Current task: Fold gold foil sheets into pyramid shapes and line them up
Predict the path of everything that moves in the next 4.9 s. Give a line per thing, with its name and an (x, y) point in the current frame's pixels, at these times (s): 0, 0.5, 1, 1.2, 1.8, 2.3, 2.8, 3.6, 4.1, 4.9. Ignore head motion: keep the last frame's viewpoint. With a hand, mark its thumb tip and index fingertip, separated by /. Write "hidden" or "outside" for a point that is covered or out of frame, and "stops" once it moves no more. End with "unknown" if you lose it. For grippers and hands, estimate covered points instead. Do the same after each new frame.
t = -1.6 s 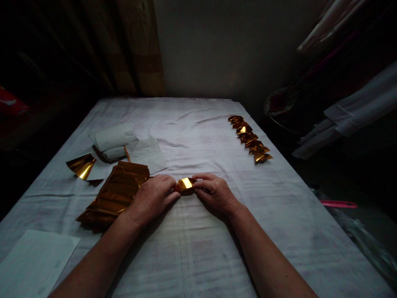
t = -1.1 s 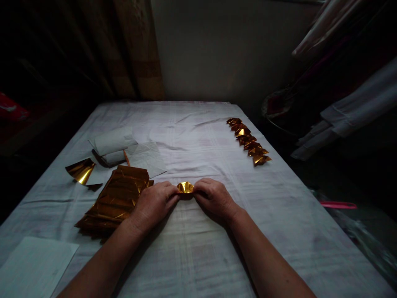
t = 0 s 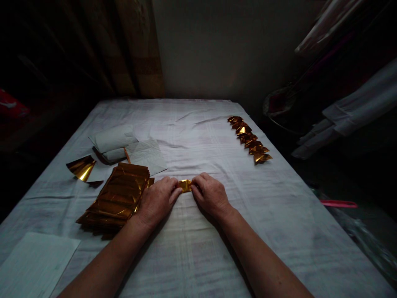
left hand: (179, 189)/(176, 190) (179, 191)/(176, 191) (176, 193)/(176, 191) (177, 190)/(180, 185) (177, 185)/(176, 187) (177, 185)/(173, 187) (175, 181)/(173, 189) stops

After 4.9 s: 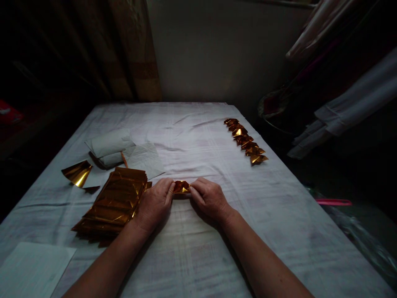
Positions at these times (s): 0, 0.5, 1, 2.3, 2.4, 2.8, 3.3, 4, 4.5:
folded gold foil piece: (181, 188) (182, 187) (189, 184) (263, 168) stops
left hand: (172, 185)/(174, 189) (174, 183)/(174, 190) (178, 187)/(174, 193) (175, 186)/(173, 192) (174, 187)/(173, 192) (174, 186)/(173, 191) (175, 189)/(174, 191) (141, 205)/(132, 195) (127, 199)/(132, 199)
right hand: (190, 188)/(190, 195) (192, 186)/(191, 191) (198, 181)/(195, 182) (274, 168)/(273, 165) (273, 167)/(273, 165) (273, 168)/(276, 163) (245, 171)/(245, 163) (214, 182)/(209, 179) (215, 183)/(209, 179)

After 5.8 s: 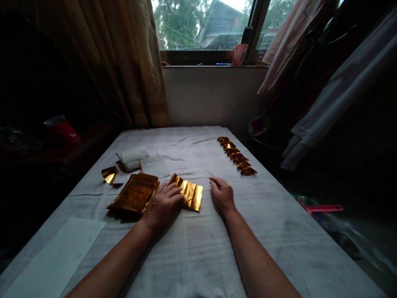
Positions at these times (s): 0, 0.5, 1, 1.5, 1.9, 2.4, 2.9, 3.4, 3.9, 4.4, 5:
gold foil sheet with white backing: (185, 193) (185, 192) (185, 195) (182, 171) (190, 192) (191, 195) (187, 187) stops
left hand: (176, 199)/(182, 199) (170, 197)/(175, 187) (170, 195)/(167, 180) (167, 192)/(155, 175) (184, 203)/(186, 190) (187, 212)/(188, 201) (178, 198)/(172, 177) (190, 212)/(189, 192) (190, 213)/(189, 193) (191, 211)/(190, 192) (190, 211)/(192, 195)
right hand: (212, 181)/(207, 179) (206, 179)/(201, 177) (178, 178)/(176, 178) (196, 171)/(194, 171) (205, 202)/(200, 201) (204, 193)/(201, 195) (198, 181)/(197, 182) (198, 182)/(198, 184) (198, 182)/(197, 183) (192, 189)/(194, 178) (203, 192)/(201, 180)

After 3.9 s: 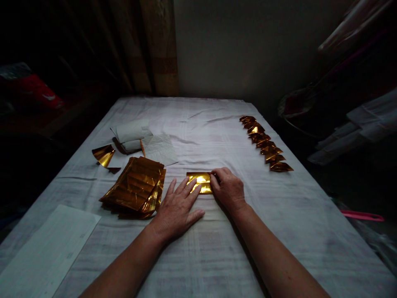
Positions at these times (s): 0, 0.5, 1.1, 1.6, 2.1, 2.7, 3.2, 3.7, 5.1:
left hand: (202, 212)/(201, 187) (203, 211)/(202, 187) (202, 210)/(205, 190) (202, 210)/(205, 192) (192, 214)/(194, 194) (191, 214)/(195, 194) (189, 206)/(191, 198) (197, 195)/(196, 193) (198, 192)/(202, 186)
right hand: (213, 175)/(211, 175) (205, 183)/(208, 169) (219, 188)/(217, 172) (211, 209)/(210, 189) (211, 208)/(210, 189) (200, 215)/(198, 193) (214, 207)/(211, 191) (214, 193)/(211, 189) (214, 182)/(217, 187)

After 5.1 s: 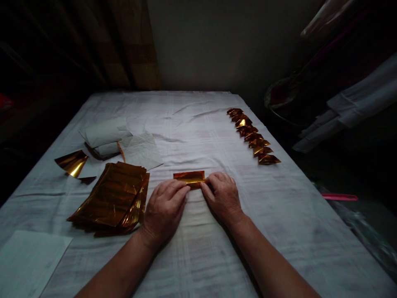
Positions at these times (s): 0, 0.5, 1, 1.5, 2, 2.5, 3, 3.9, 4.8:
left hand: (185, 196)/(190, 189) (195, 208)/(197, 193) (194, 208)/(197, 193) (195, 209)/(197, 194) (199, 209)/(200, 190) (190, 208)/(186, 189) (189, 206)/(184, 188) (186, 207)/(184, 190) (186, 206)/(186, 189)
right hand: (203, 182)/(206, 187) (204, 182)/(206, 187) (204, 183)/(203, 183) (204, 183)/(202, 184) (204, 183)/(202, 184) (202, 184)/(202, 186) (195, 190)/(190, 182) (210, 185)/(204, 178) (208, 185)/(206, 178)

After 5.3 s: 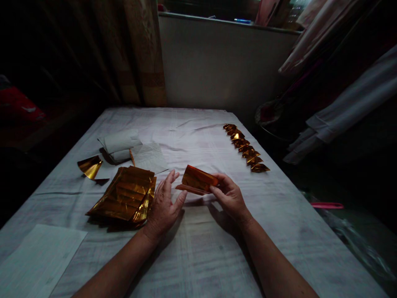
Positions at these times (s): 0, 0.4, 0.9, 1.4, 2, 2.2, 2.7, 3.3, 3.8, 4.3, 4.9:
gold foil sheet with white backing: (198, 180) (196, 191) (194, 192) (193, 194) (193, 193) (193, 194) (198, 186) (196, 188) (193, 189) (191, 191) (188, 195)
left hand: (182, 192)/(175, 171) (183, 191)/(175, 171) (182, 191)/(177, 174) (178, 190)/(176, 174) (179, 190)/(179, 176) (179, 191)/(179, 176) (178, 190)/(178, 181) (179, 188)/(177, 178) (178, 187)/(176, 177) (176, 184)/(175, 178) (185, 197)/(189, 180)
right hand: (210, 186)/(209, 179) (207, 189)/(205, 181) (205, 191)/(203, 181) (206, 189)/(204, 179) (207, 189)/(204, 177) (206, 189)/(204, 177) (211, 184)/(212, 173) (208, 185)/(208, 175) (206, 188)/(204, 177) (201, 199)/(196, 186) (195, 197)/(192, 194)

